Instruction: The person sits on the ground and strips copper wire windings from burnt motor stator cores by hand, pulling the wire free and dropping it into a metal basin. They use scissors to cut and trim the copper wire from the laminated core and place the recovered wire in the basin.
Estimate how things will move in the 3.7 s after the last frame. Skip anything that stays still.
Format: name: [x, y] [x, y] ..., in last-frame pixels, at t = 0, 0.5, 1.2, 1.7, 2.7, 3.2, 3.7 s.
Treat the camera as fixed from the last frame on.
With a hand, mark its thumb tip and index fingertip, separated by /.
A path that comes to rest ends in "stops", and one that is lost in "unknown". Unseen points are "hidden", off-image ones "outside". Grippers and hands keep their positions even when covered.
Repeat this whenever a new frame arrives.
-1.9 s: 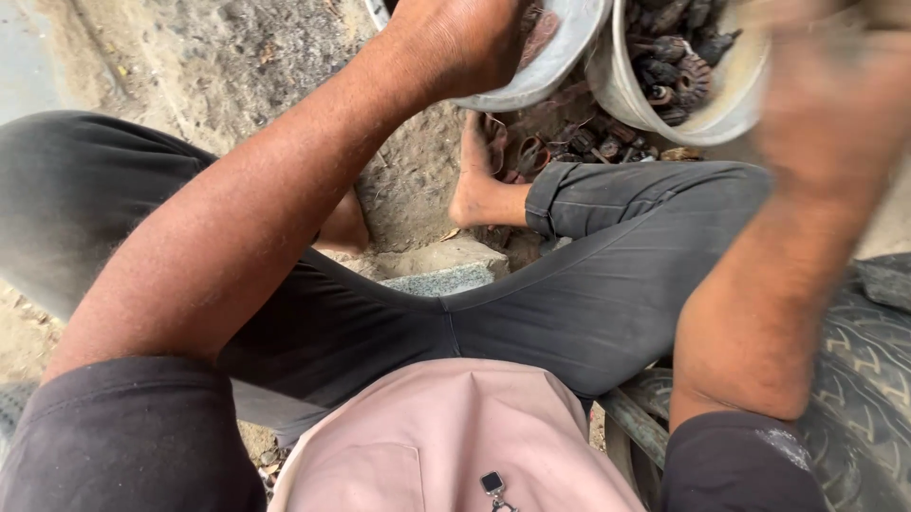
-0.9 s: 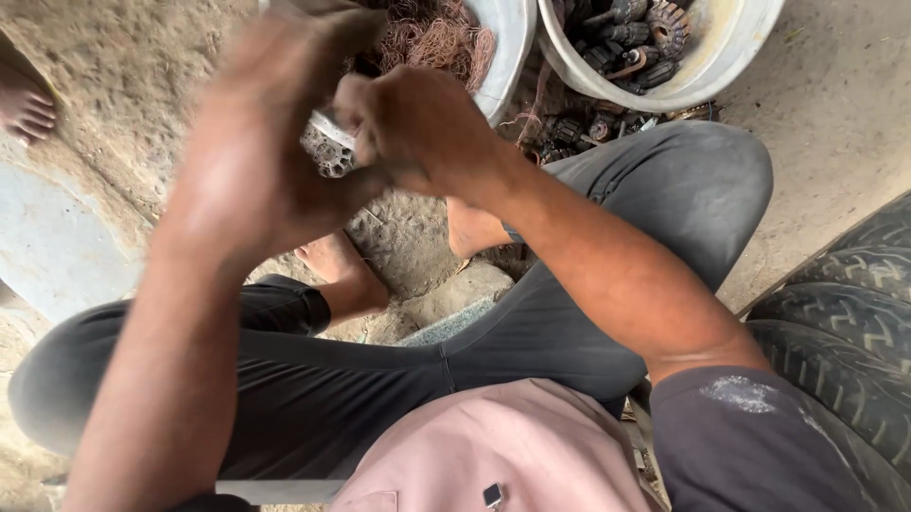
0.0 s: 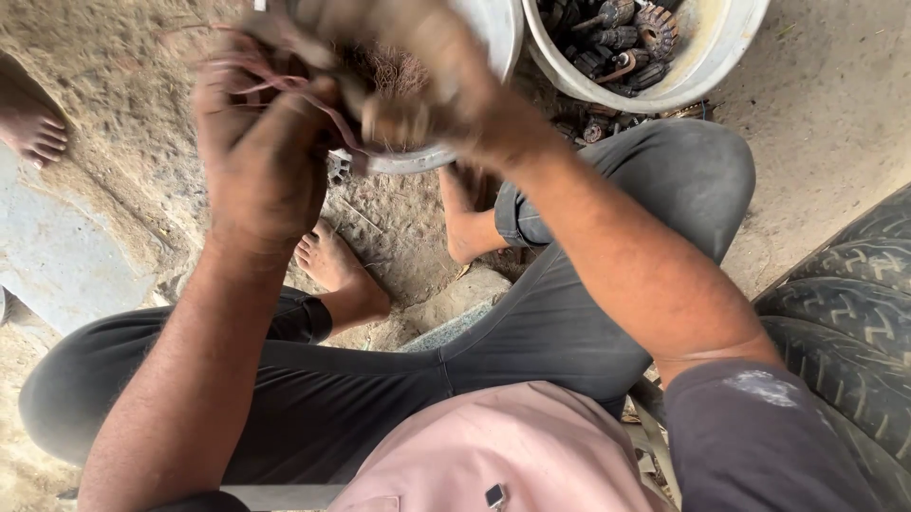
tangled copper wire bundle: [282, 85] [303, 78] [372, 152] [450, 68] [378, 55] [434, 112] [339, 94]
left hand: [320, 86]/[306, 49] [282, 92]/[275, 49] [419, 190]/[382, 85] [466, 111]/[461, 69] [412, 78]/[389, 34] [456, 149]/[414, 48] [377, 89]/[298, 39]
right hand: [344, 146]/[321, 10] [381, 106]/[373, 95] [360, 80]/[359, 74] [500, 5]/outside [307, 106]/[302, 57] [410, 42]/[412, 41] [350, 90]/[355, 88]

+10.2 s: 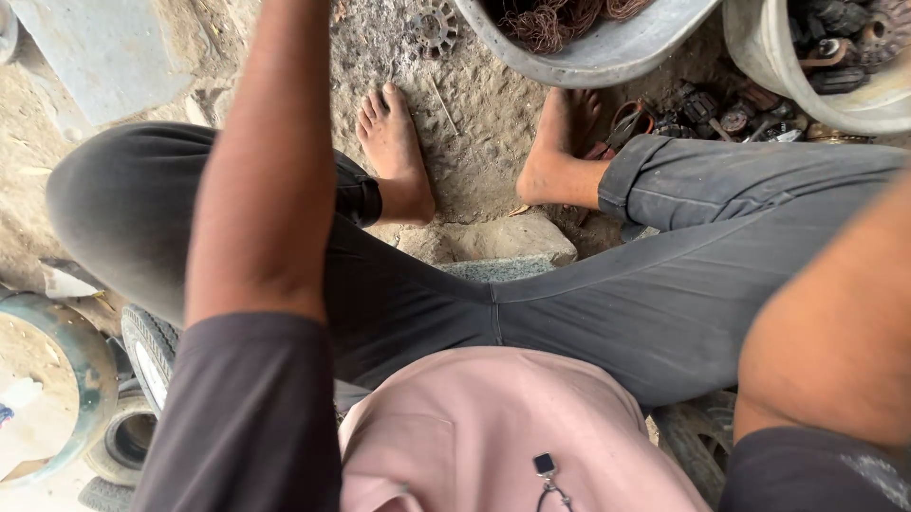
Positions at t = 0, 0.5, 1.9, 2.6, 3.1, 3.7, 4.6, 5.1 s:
toothed stator core with copper windings: [431, 28] hidden outside outside outside outside outside outside
right hand: outside [821, 45]/[800, 63] [507, 68]/outside outside outside outside outside outside

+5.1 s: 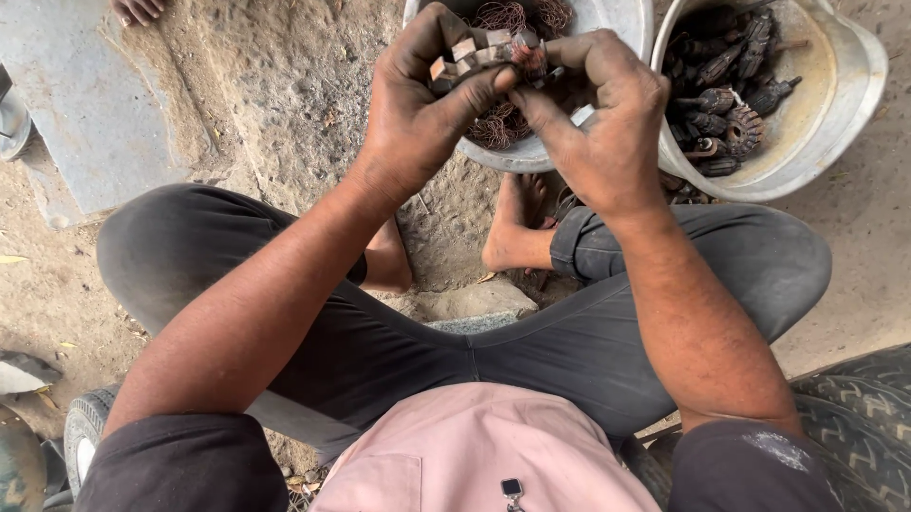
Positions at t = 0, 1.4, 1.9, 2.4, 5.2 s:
toothed stator core with copper windings: [485, 61] [470, 68] [489, 103] [517, 80] [499, 117]
left hand: [510, 77]/[477, 63] [440, 37]/[466, 10] [442, 44]/[494, 51] [482, 75]/[508, 29] [467, 99]/[486, 91]
right hand: [519, 89]/[540, 69] [535, 121]/[551, 104] [511, 155]/[531, 133] [576, 100]/[548, 92] [571, 100]/[586, 107]

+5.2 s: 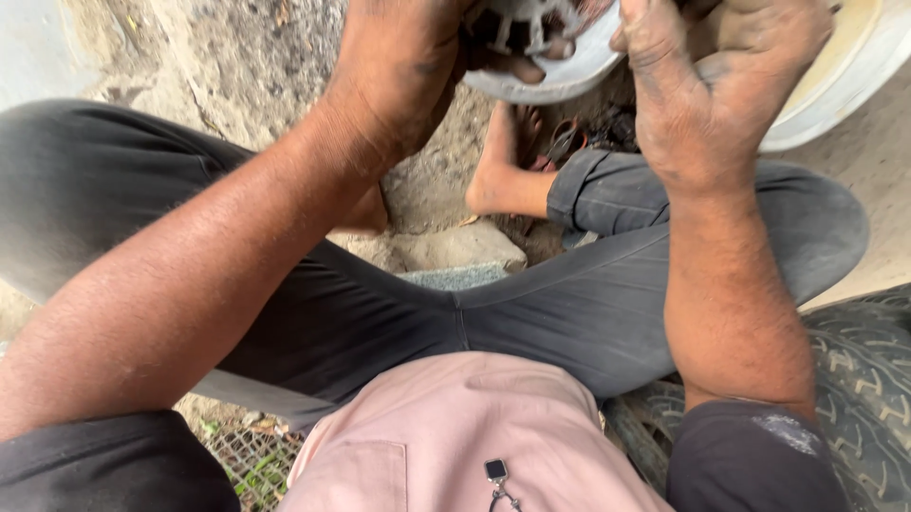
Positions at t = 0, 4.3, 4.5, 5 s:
toothed stator core with copper windings: [527, 23] [94, 142] outside [495, 106]
left hand: outside outside/[38, 109] outside outside/[569, 69]
right hand: [631, 4]/[647, 16] outside [530, 25]/outside [579, 79]/[576, 28]

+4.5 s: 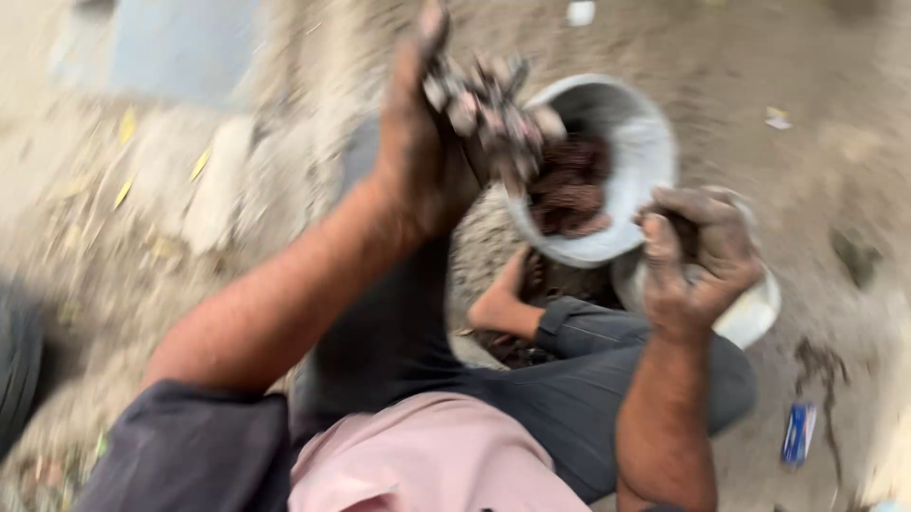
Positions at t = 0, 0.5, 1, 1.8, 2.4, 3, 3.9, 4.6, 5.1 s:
toothed stator core with copper windings: [491, 114] [612, 240] [600, 237] [588, 235] [590, 238] [609, 169] [644, 206] [623, 205] [623, 201]
left hand: [423, 27]/[492, 80] [597, 159]/[640, 242] [583, 157]/[624, 242] [574, 162]/[608, 223] [578, 167]/[612, 226] [577, 130]/[627, 139] [600, 213]/[650, 179] [632, 208]/[646, 171] [635, 222]/[657, 189]
right hand: [654, 212]/[667, 199] [666, 241]/[669, 222] [641, 233]/[640, 223] [626, 235]/[627, 215] [638, 229]/[628, 224] [633, 219]/[629, 219] [690, 223]/[689, 197] [652, 229]/[676, 202] [636, 222]/[654, 208]

